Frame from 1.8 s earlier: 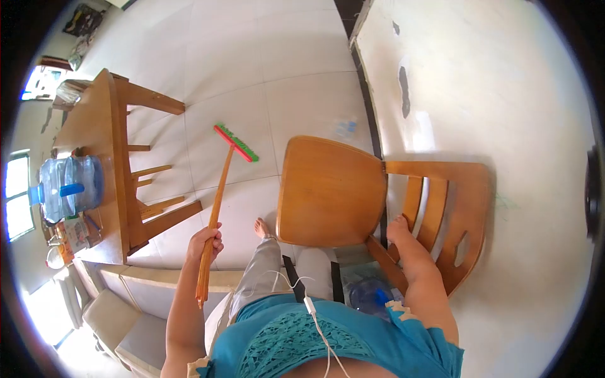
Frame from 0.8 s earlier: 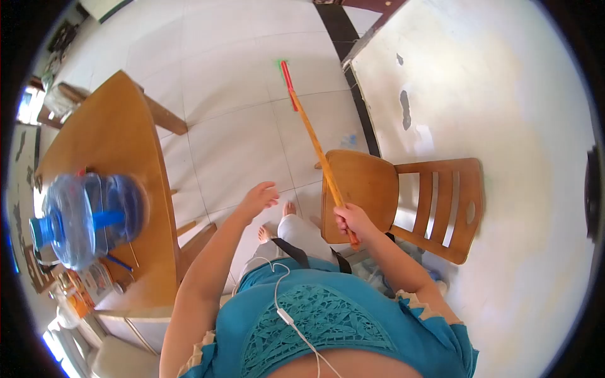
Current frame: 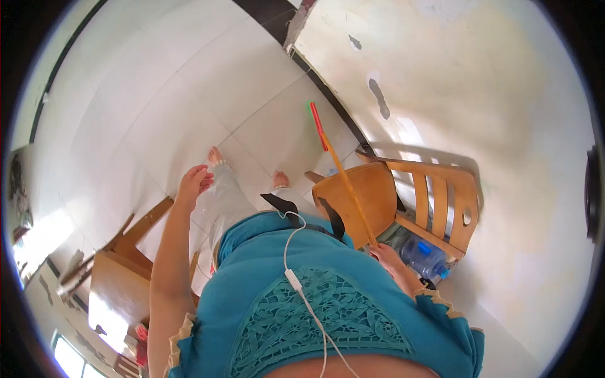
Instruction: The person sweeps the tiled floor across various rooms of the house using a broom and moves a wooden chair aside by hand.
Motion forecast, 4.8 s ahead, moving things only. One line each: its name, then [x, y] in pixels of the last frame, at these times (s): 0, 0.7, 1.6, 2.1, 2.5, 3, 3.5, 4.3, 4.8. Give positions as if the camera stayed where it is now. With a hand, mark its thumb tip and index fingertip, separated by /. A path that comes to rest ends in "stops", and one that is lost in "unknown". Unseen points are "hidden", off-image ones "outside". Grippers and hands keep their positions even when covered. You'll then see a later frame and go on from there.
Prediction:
broom with orange handle and red-green head: [342, 174] [319, 149] [282, 90] [260, 67] [271, 62] [243, 51] [196, 33] [228, 70] [290, 112]
left hand: [204, 170]/[207, 168] [159, 71]/[164, 75] outside outside outside outside outside outside outside
right hand: [368, 246]/[372, 252] [306, 163]/[309, 164] [243, 112]/[239, 113] [221, 91]/[219, 94] [230, 79]/[228, 79] [197, 74]/[191, 74] [142, 70]/[139, 75] [173, 103]/[170, 109] [244, 123]/[242, 127]

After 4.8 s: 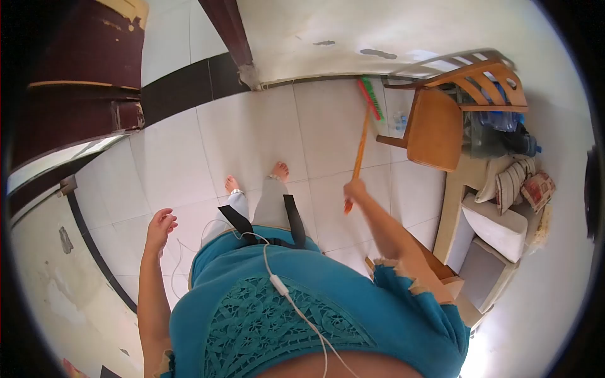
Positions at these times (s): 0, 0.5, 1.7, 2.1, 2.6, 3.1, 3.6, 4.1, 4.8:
broom with orange handle and red-green head: [361, 149] [304, 184] [258, 240] [210, 218] [138, 224] [141, 108] [144, 153] [123, 130] [122, 184]
left hand: [170, 216]/[172, 211] [164, 218]/[167, 212] [144, 261]/[147, 257] [141, 269]/[143, 263] [117, 269]/[121, 265] [108, 263]/[111, 260] [99, 235]/[103, 232] [98, 250]/[102, 246] [118, 285]/[120, 283]
right hand: [348, 192]/[350, 195] [328, 250]/[331, 248] [263, 283]/[266, 286] [242, 268]/[246, 268] [163, 260]/[165, 261] [164, 144]/[164, 148] [167, 205]/[168, 207] [148, 161]/[150, 165] [139, 209]/[137, 212]

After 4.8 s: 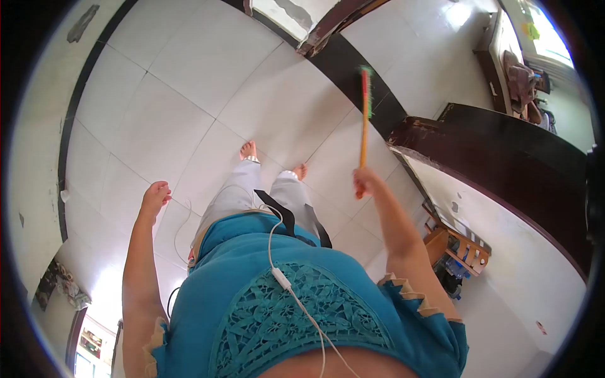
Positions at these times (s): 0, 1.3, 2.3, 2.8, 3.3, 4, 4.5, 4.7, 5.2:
broom with orange handle and red-green head: [364, 137] [161, 145] [236, 141] [397, 208] [407, 177] [484, 96] [485, 96] [468, 110] [474, 100]
left hand: [165, 186]/[167, 183] [107, 209]/[111, 206] [108, 162]/[112, 161] [220, 96]/[219, 96] [340, 49]/[334, 49] [401, 20]/[394, 20] [457, 27]/[451, 25] [459, 19]/[454, 18] [474, 14]/[471, 15]
right hand: [354, 173]/[357, 178] [156, 166]/[158, 171] [243, 208]/[251, 218] [366, 233]/[365, 237] [390, 191]/[387, 198] [477, 107]/[476, 107] [478, 106]/[475, 108] [465, 122]/[461, 125] [472, 99]/[470, 98]

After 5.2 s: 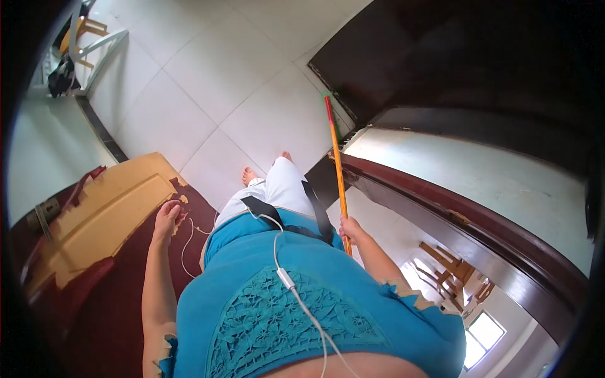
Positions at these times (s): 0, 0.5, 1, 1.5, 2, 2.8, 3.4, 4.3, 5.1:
broom with orange handle and red-green head: [337, 165] [323, 150] [307, 19] outside outside outside outside outside outside
left hand: [177, 206]/[180, 203] [170, 143]/[173, 144] [163, 65]/[165, 69] [146, 9]/[147, 14] outside outside outside outside unknown
right hand: [344, 215]/[343, 224] [337, 234]/[340, 241] [331, 51]/[337, 60] [306, 22]/[309, 27] outside outside outside outside outside

